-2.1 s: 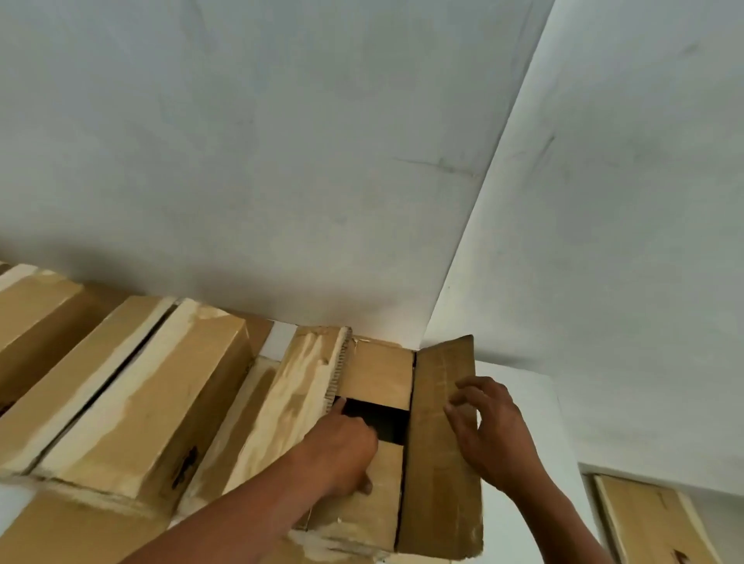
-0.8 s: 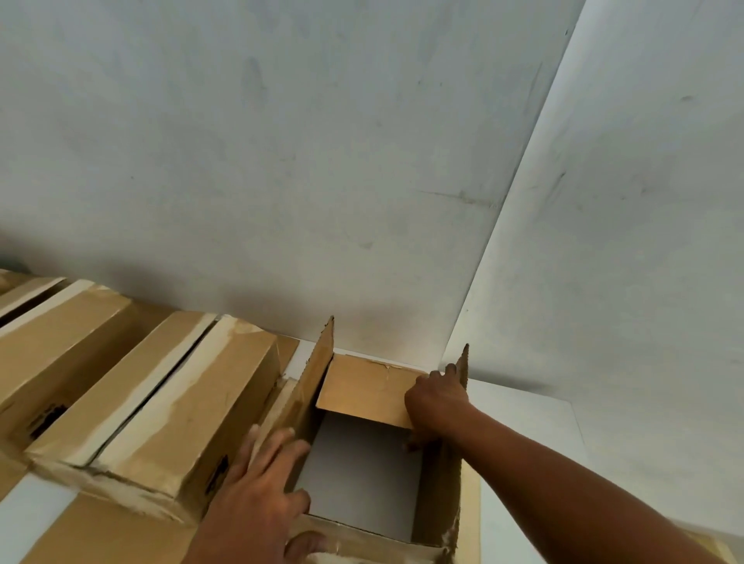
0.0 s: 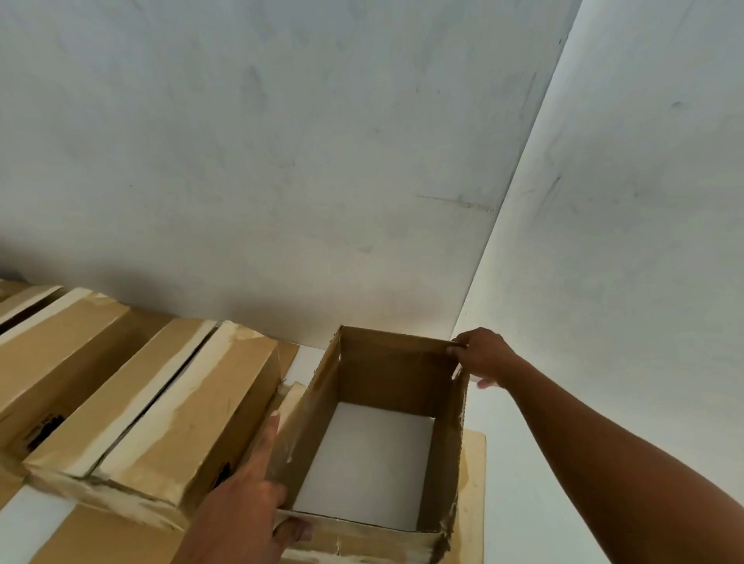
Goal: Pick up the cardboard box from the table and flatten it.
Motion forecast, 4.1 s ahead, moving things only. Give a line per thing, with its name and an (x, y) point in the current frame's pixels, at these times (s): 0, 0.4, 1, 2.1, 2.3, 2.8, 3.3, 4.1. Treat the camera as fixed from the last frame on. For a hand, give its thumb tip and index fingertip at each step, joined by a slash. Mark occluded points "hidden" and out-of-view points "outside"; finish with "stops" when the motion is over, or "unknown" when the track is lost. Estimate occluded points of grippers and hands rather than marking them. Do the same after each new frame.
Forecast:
cardboard box with exposed corrugated edge: (372, 454) (377, 451) (403, 408) (503, 396) (510, 421) (495, 471) (483, 510) (477, 534)
left hand: (322, 534)/(279, 539) (326, 530)/(317, 499) (324, 477)/(315, 372) (416, 346)/(421, 329) (422, 351)/(428, 346) (408, 388)/(414, 385) (408, 426)/(399, 424) (465, 534)/(425, 468)
right hand: (452, 348)/(451, 352) (460, 347)/(453, 350) (507, 271)/(505, 251) outside/(701, 399) (726, 445)/(660, 415) (658, 472)/(609, 474) (579, 488)/(576, 483) (516, 518)/(533, 481)

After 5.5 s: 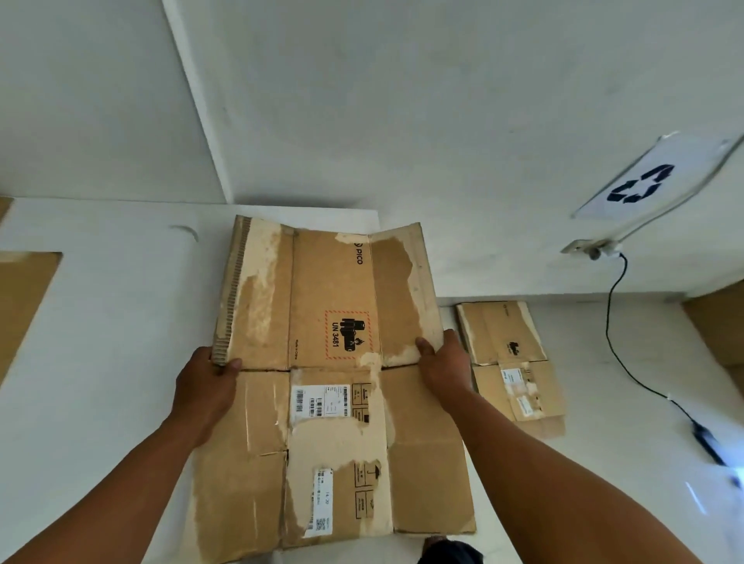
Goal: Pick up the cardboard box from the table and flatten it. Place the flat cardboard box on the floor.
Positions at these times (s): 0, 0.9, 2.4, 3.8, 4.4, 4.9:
cardboard box with exposed corrugated edge: (335, 378) (585, 385) (511, 365) (647, 338) hidden hidden
left hand: (238, 356)/(227, 354) (537, 376)/(533, 373) (490, 366)/(471, 346) (538, 343)/(515, 334) outside/(107, 535) outside
right hand: (421, 337)/(434, 338) (630, 370)/(623, 369) (534, 353)/(547, 352) (586, 325)/(572, 317) (339, 455)/(325, 427) (93, 404)/(96, 387)

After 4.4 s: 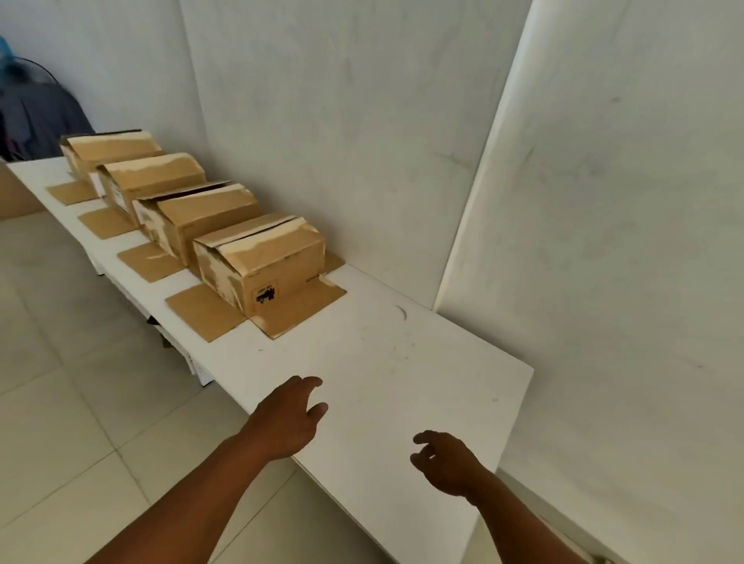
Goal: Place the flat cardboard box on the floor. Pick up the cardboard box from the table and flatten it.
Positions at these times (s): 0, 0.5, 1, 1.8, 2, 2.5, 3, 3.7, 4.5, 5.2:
cardboard box with torn pale patches: (260, 267) (260, 267) (260, 267) (257, 258) (253, 252) (253, 250) (262, 261) (263, 250) (263, 238) (251, 191)
left hand: (323, 401)/(321, 377) (231, 301)/(233, 284) (222, 233)/(224, 223) (249, 226)/(259, 214) (238, 208)/(251, 202) (222, 209)/(248, 198) (235, 237)/(253, 222) (207, 227)/(202, 225) (204, 216)/(204, 214) (222, 179)/(230, 134)
right hand: (414, 453)/(414, 439) (327, 348)/(330, 344) (290, 290)/(299, 288) (251, 232)/(275, 226) (233, 223)/(244, 231) (291, 226)/(293, 228) (283, 241)/(306, 234) (316, 200)/(333, 215) (327, 202)/(324, 205) (294, 120)/(301, 116)

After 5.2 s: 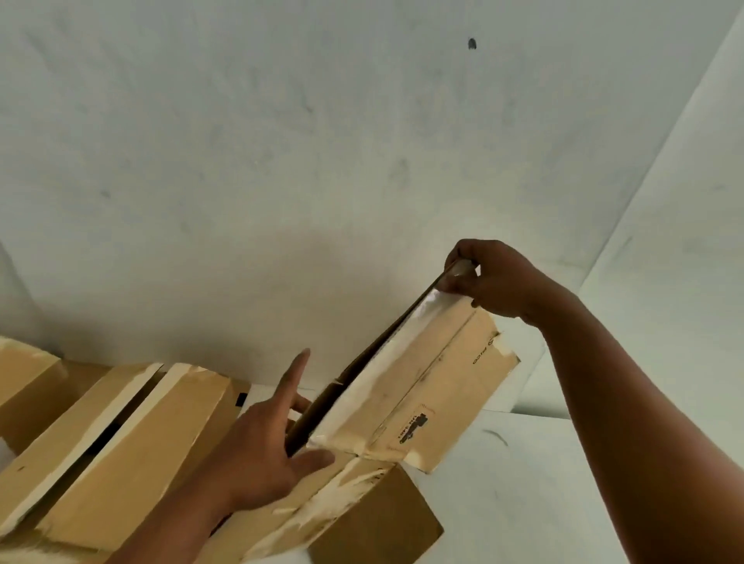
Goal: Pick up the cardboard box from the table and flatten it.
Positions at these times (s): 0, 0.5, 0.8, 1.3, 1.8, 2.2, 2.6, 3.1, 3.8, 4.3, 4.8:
cardboard box with torn pale patches: (372, 430) (415, 416) (438, 432) (467, 478) (413, 503) (402, 500) (381, 526) (391, 530) (389, 531) (392, 539) outside
left hand: (341, 452)/(306, 346) (350, 382)/(350, 368) (353, 371)/(344, 347) (377, 431)/(373, 425) (339, 458)/(346, 462) (339, 443)/(348, 451) (303, 463)/(291, 465) (333, 506)/(307, 462) (371, 562)/(347, 500) (341, 528)/(322, 505) (406, 563)/(378, 559)
right hand: (438, 286)/(449, 278) (534, 340)/(545, 331) (622, 365)/(619, 360) (535, 429)/(534, 432) (522, 437)/(495, 457) (470, 508)/(441, 536) (494, 509)/(454, 532) (463, 528)/(489, 514) outside/(417, 521) (439, 534)/(469, 509) (541, 531)/(540, 507)

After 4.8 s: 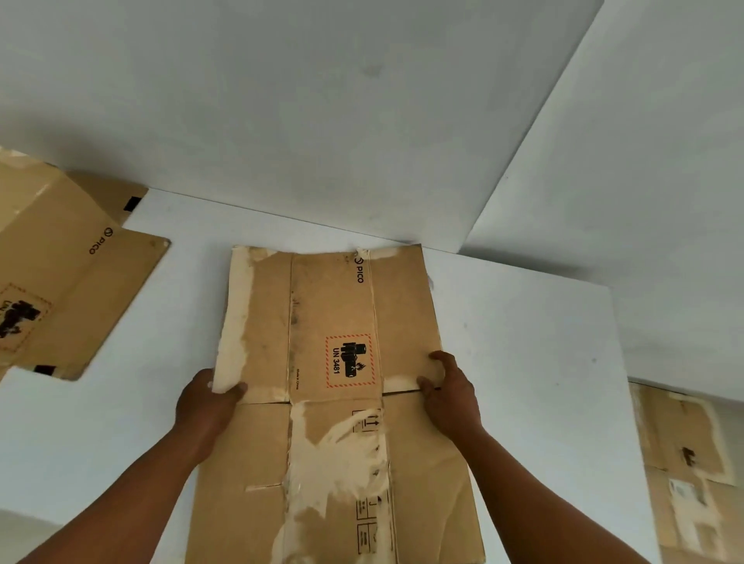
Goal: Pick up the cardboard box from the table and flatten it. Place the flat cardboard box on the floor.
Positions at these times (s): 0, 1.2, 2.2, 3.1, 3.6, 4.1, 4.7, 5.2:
cardboard box with torn pale patches: (335, 401) outside outside outside outside outside outside hidden
left hand: (246, 383)/(226, 373) (732, 512)/(705, 485) (693, 484)/(694, 477) (669, 473)/(640, 435) (659, 473)/(672, 444) (667, 472)/(670, 451) outside outside/(673, 537)
right hand: (420, 377)/(433, 354) outside outside (715, 473)/(732, 465) (681, 482)/(686, 450) (686, 482)/(685, 454) outside (739, 493)/(729, 492)

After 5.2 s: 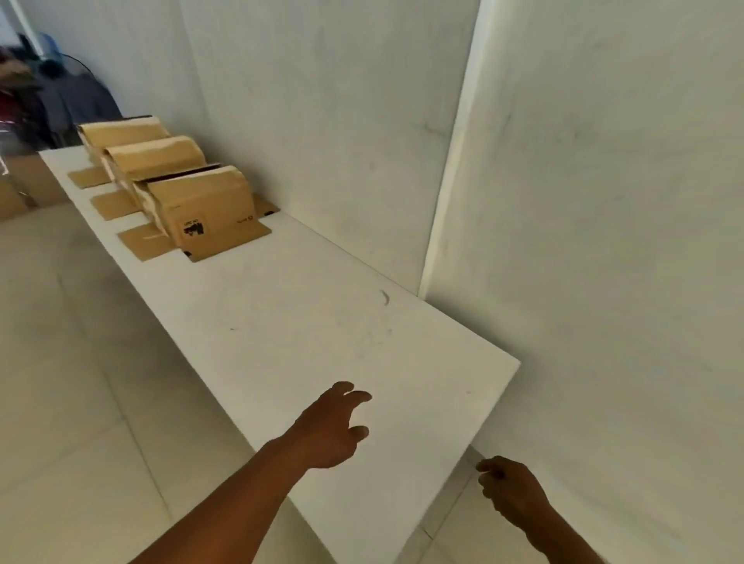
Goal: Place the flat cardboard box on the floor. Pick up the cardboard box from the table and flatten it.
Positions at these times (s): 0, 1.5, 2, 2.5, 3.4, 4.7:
cardboard box with black tape pieces: (200, 209) (149, 158) (141, 147) (135, 138) (146, 145) (146, 140)
left hand: (366, 427)/(369, 392) (145, 179)/(150, 167) (154, 172)/(170, 161) (143, 151)/(161, 130) (139, 159)/(141, 152) (130, 159)/(128, 152)
right hand: (487, 487)/(478, 481) (195, 192)/(197, 191) (163, 173)/(173, 177) (187, 153)/(193, 162) (203, 187)/(225, 173) (243, 150)/(242, 152)

